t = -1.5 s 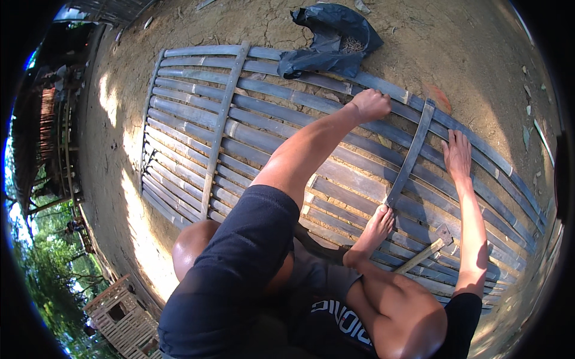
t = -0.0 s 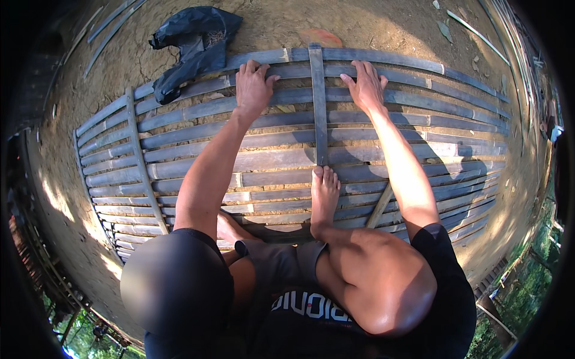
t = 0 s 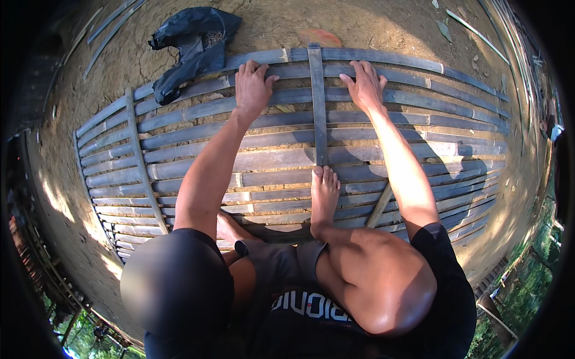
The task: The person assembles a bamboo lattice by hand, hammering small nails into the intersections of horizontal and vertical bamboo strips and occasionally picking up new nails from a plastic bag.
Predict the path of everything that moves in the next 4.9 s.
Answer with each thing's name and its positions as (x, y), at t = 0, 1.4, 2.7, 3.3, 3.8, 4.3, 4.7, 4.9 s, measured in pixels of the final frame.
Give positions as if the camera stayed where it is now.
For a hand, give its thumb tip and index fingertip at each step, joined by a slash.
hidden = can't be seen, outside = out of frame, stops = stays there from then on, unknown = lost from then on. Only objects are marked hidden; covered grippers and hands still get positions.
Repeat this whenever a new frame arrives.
left hand: (275, 77)/(267, 67) (282, 78)/(273, 67) (290, 77)/(281, 66) stops
right hand: (343, 76)/(352, 63) (348, 77)/(357, 63) (351, 73)/(363, 61) stops

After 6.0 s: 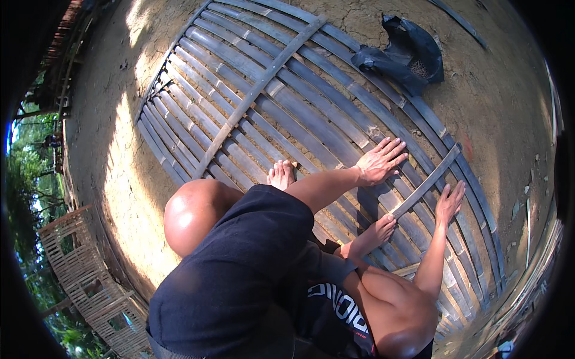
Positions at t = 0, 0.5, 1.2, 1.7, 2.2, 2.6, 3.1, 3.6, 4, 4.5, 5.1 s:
wooden-handled hatchet: (407, 270) (407, 270) (407, 270) (407, 270) (407, 270) (407, 270) (407, 270) (410, 274) (417, 250) (419, 239) (417, 235)
small metal nail: hidden hidden hidden hidden hidden hidden (404, 52) (407, 155) (402, 163) (393, 170) (399, 173)
right hand: (446, 184)/(459, 180) (404, 206)/(422, 199) (361, 223)/(364, 218) (363, 227)/(367, 221) (361, 229)/(365, 222) (361, 230)/(365, 222) (402, 279)/(411, 282) (389, 279)/(395, 282) (398, 260)/(389, 259) (398, 249)/(392, 250) (396, 246)/(389, 247)

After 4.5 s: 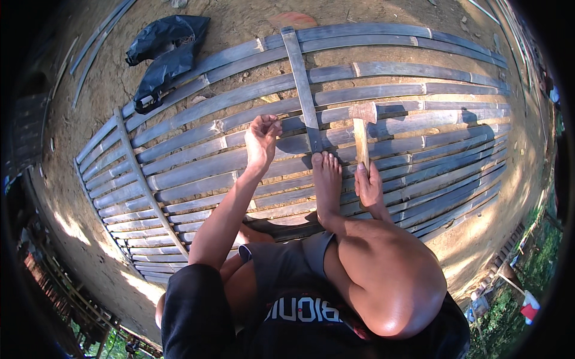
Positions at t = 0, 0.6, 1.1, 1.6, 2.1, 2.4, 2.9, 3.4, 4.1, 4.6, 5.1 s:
wooden-handled hatchet: (361, 137) (357, 135) (353, 131) (348, 125) (325, 118) (326, 118) (337, 121) (336, 112) (332, 116) (338, 127) (327, 118)
small metal nail: (275, 119) (279, 116) (304, 100) stops
left hand: (279, 121)/(276, 118) (278, 115)/(277, 116) (305, 100)/(303, 96) (304, 100)/(303, 99) (304, 102)/(303, 100) (303, 103)/(302, 101) (305, 103)/(305, 102) (305, 103)/(303, 101) (285, 113)/(282, 97) stops
right hand: (359, 163)/(356, 169) (356, 162)/(354, 167) (356, 157)/(355, 165) (352, 156)/(352, 150) (335, 148)/(338, 147) (336, 147)/(340, 145) (340, 151)/(346, 142) (342, 145)/(344, 146) (336, 146)/(341, 142) (339, 153)/(343, 147) (339, 143)/(344, 139)

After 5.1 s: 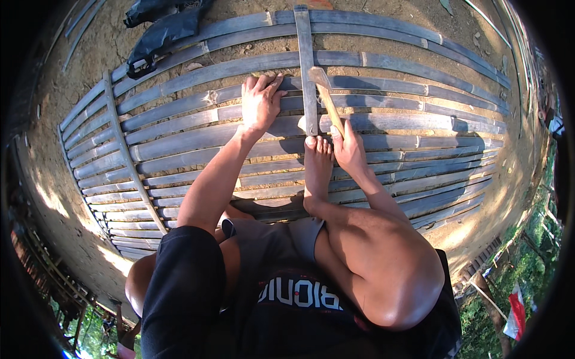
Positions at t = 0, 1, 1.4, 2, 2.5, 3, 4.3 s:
wooden-handled hatchet: (329, 102) (329, 103) (335, 100) (338, 114) (327, 106) (354, 96) (335, 74)
right hand: (335, 130)/(340, 126) (331, 130)/(336, 124) (332, 130)/(337, 125) (333, 131)/(338, 125) (335, 137)/(339, 136) (346, 144)/(346, 131) (333, 112)/(333, 110)

